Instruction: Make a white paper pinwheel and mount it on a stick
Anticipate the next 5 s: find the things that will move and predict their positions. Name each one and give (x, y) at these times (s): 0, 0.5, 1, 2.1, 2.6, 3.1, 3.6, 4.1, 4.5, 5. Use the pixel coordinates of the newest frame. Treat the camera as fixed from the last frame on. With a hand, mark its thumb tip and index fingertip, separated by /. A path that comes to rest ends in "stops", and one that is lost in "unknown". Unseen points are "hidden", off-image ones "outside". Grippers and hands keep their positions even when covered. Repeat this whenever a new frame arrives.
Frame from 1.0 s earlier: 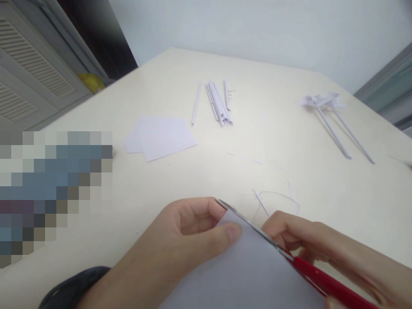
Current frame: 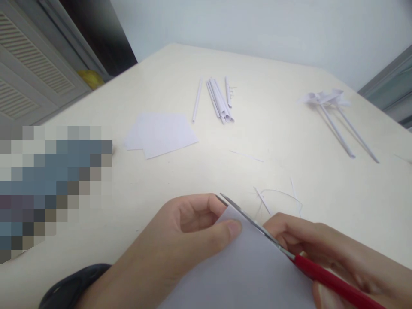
red-handled scissors: (294, 259) (294, 259) (303, 220) (286, 239) (295, 232) (298, 232) (306, 222) (312, 185) (313, 181) (316, 172)
folded white paper triangle: (241, 268) (242, 267) (247, 263) (247, 269) (248, 257) (244, 250) (241, 226) (251, 188) (253, 186) (279, 237)
right hand: (304, 288)/(267, 253) (314, 305)/(270, 239) (307, 260)/(272, 214) (283, 274)/(269, 235) (286, 268)/(273, 223) (285, 266)/(272, 219) (291, 252)/(277, 211) (296, 202)/(292, 179) (295, 196)/(292, 177) (297, 190)/(295, 170)

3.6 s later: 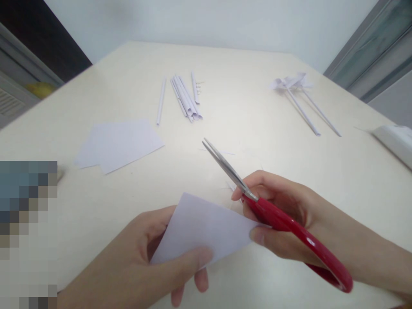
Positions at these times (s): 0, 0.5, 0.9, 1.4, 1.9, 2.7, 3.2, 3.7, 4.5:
red-handled scissors: (265, 211) (271, 172) (271, 168) (273, 159) (273, 171) (268, 179) (273, 175) (267, 221) (245, 229)
folded white paper triangle: (203, 230) (214, 187) (216, 185) (245, 231) (278, 289) (225, 221) (229, 214) (218, 258) (218, 293)
left hand: (221, 261)/(217, 263) (212, 226)/(223, 226) (206, 214)/(226, 231) (216, 277)/(240, 264) outside (228, 271)/(204, 270) (232, 296)/(233, 282) (229, 299)/(242, 259) outside
right hand: (252, 245)/(238, 206) (259, 192)/(253, 170) (257, 187)/(253, 168) (259, 180)/(254, 160) (253, 204)/(247, 168) (250, 205)/(247, 184) (251, 197)/(250, 178) (243, 258)/(238, 224) (220, 264)/(215, 234)

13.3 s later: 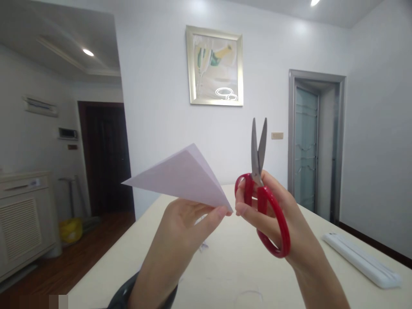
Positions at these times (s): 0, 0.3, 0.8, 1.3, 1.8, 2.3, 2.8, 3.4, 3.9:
red-handled scissors: (259, 187) (250, 211) (244, 228) (243, 241) (263, 203) (264, 213) (264, 216) (248, 229) (243, 240)
folded white paper triangle: (182, 178) (145, 173) (128, 176) (93, 254) (167, 192) (170, 194) (179, 193) (173, 175) (169, 175)
left hand: (226, 208)/(231, 208) (203, 201)/(207, 204) (200, 201)/(205, 205) (200, 205)/(199, 211) (225, 219)/(225, 215) (220, 215)/(215, 210) (203, 204)/(200, 214) (211, 203)/(213, 209) (213, 204)/(210, 196)
right hand: (236, 206)/(246, 198) (234, 221)/(241, 208) (247, 243)/(234, 241) (234, 277)/(233, 251) (234, 226)/(241, 201) (236, 227)/(246, 208) (244, 230)/(250, 213) (244, 256)/(245, 233) (248, 286)/(228, 252)

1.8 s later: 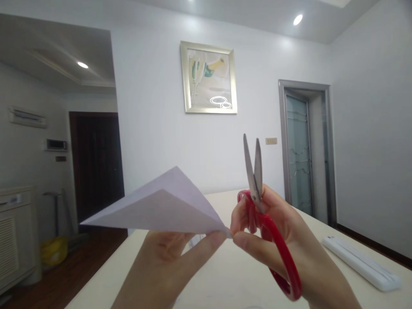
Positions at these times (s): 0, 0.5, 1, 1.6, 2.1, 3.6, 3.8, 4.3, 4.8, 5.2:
red-handled scissors: (261, 215) (262, 224) (262, 227) (247, 242) (242, 254) (248, 259) (250, 259) (251, 257) (253, 255) (255, 252)
folded white paper triangle: (164, 209) (168, 210) (176, 208) (170, 190) (166, 191) (158, 202) (157, 202) (147, 215) stops
left hand: (223, 233)/(224, 228) (219, 229)/(213, 224) (201, 218)/(199, 229) (209, 217)/(211, 223) (211, 219)/(208, 210) (215, 218)/(214, 226) (217, 215)/(217, 221) (216, 217)/(216, 233) (216, 218)/(218, 228) (216, 219)/(218, 236)
right hand: (233, 240)/(239, 214) (235, 241)/(244, 220) (243, 243)/(248, 225) (244, 271)/(244, 247) (250, 306)/(228, 269) outside/(237, 268) (247, 292)/(233, 262) (249, 293)/(234, 269) (246, 293)/(236, 265) (243, 264)/(246, 265)

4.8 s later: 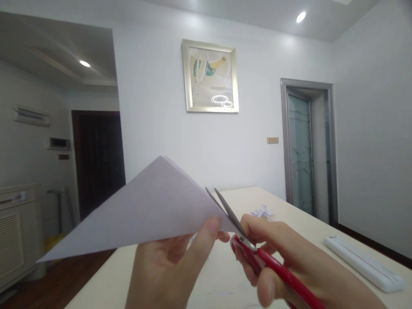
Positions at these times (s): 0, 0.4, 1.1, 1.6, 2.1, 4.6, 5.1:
red-handled scissors: (255, 252) (257, 250) (253, 255) (250, 253) (248, 253) (289, 204) (272, 206)
folded white paper triangle: (148, 210) (148, 211) (149, 204) (148, 206) (151, 203) hidden (235, 208)
left hand: (218, 215)/(219, 225) (217, 215)/(219, 233) (216, 214)/(219, 230) (214, 215)/(217, 232) (213, 219)/(215, 234) unknown
right hand: (248, 290)/(237, 262) (244, 262)/(247, 262) (260, 281)/(243, 260) (259, 300)/(240, 269) outside/(236, 279) (266, 238)/(269, 209) (245, 230)/(259, 212)

